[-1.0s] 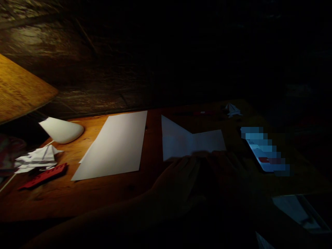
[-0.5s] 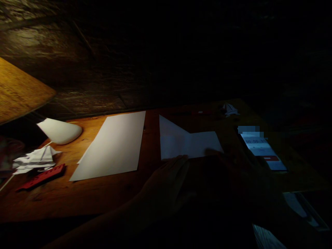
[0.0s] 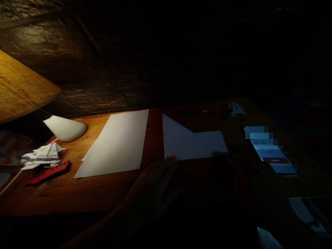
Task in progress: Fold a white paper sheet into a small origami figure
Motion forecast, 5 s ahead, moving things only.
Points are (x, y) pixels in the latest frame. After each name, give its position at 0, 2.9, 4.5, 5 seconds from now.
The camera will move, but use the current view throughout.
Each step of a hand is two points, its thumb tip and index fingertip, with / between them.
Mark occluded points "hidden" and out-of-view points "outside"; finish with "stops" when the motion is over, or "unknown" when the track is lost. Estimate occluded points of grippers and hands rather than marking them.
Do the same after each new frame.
creased white paper sheet: (191, 145) (189, 167) hidden hidden
left hand: (178, 186)/(180, 161) (184, 175)/(196, 146) (142, 121)/(147, 123) (143, 119)/(148, 123)
right hand: (235, 170)/(225, 155) (201, 133)/(197, 125) unknown

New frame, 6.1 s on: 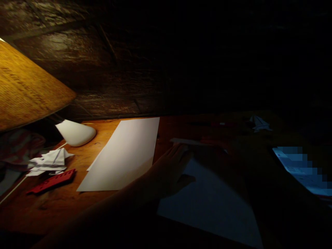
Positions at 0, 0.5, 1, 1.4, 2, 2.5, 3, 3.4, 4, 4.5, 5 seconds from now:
creased white paper sheet: (207, 194) (208, 193) (208, 193) (204, 194) (203, 194) (198, 189) stops
left hand: (194, 179)/(196, 154) (195, 170)/(190, 140) (195, 179)/(193, 147) (198, 189)/(199, 152) (206, 188)/(198, 152) (208, 197)/(197, 148) (206, 198)/(196, 147) (201, 194)/(190, 148) (187, 161)/(176, 130) (205, 195)/(198, 150) (202, 185)/(193, 150)
right hand: (211, 150)/(199, 138) (204, 161)/(192, 151) (194, 186)/(189, 149) (190, 193)/(189, 147) (190, 175)/(201, 145) (186, 176)/(193, 145) (186, 179)/(191, 146) (187, 178)/(195, 146) (192, 171)/(200, 145) (195, 171)/(201, 145) (196, 171)/(202, 145)

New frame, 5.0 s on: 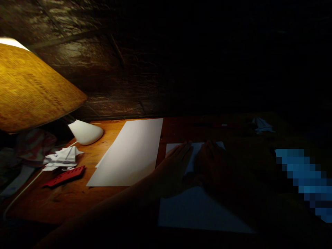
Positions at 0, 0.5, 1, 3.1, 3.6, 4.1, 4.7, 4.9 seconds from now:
creased white paper sheet: (200, 189) (199, 187) (200, 183) (193, 178) (188, 176) (189, 180) stops
smartphone with lit screen: (307, 181) (307, 181) (307, 181) hidden (281, 148) stops
red-handled knife: (218, 125) (218, 125) hidden hidden (224, 166) (228, 146) (226, 142) (226, 142)
left hand: (204, 184)/(195, 150) (191, 170)/(189, 145) (201, 175)/(208, 149) (187, 160)/(194, 146) (184, 158)/(194, 146) (192, 172)/(200, 151) unknown
right hand: (198, 171)/(204, 145) (205, 158)/(212, 143) (225, 131)/(223, 120) unknown

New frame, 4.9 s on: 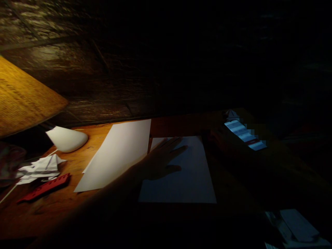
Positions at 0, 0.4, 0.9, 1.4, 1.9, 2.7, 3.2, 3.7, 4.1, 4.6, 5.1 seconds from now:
creased white paper sheet: (178, 172) (177, 171) (178, 170) (179, 171) (178, 169) (179, 169) (178, 169) (176, 164) (175, 165) (182, 169) (181, 171)
red-handled knife: (206, 135) (206, 134) (201, 135) (206, 133) (203, 134) (199, 134) (206, 132) (208, 130) (216, 129) (230, 128) hidden
left hand: (181, 169)/(187, 148) (180, 168)/(187, 147) (180, 168)/(188, 147) (181, 168)/(187, 147) (180, 167)/(191, 150) (179, 166)/(190, 150) (180, 167)/(189, 148) (171, 149)/(174, 145) (173, 152)/(174, 147) (167, 137)/(168, 138) (167, 138)/(168, 139)
right hand: (210, 138)/(211, 138) (209, 137)/(210, 137) (203, 137)/(203, 136) (207, 135)/(209, 137) (206, 137)/(205, 139) (204, 137)/(202, 139) (208, 134)/(207, 136) (211, 131)/(210, 131) (217, 128)/(216, 128) (222, 130)/(218, 126) unknown

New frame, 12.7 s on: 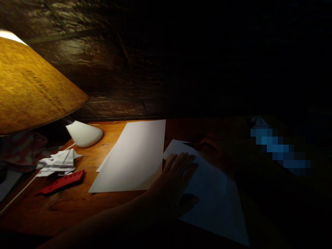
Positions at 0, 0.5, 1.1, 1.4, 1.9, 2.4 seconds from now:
creased white paper sheet: (205, 188) (205, 188) (206, 189) (207, 188) (204, 187) (198, 182)
red-handled knife: (197, 145) (197, 144) (204, 137) (205, 135) (216, 131) (255, 108)
white paper strip: hidden hidden hidden hidden (206, 154) (187, 127)
left hand: (196, 199)/(199, 167) (195, 198)/(197, 165) (196, 199)/(198, 164) (199, 203)/(203, 183) (189, 173)/(193, 175) (195, 113)/(196, 116)
right hand: (202, 147)/(198, 147) (199, 146)/(196, 146) (207, 139)/(206, 140) (206, 139)/(205, 139) (218, 131)/(215, 130) (259, 115)/(254, 114)

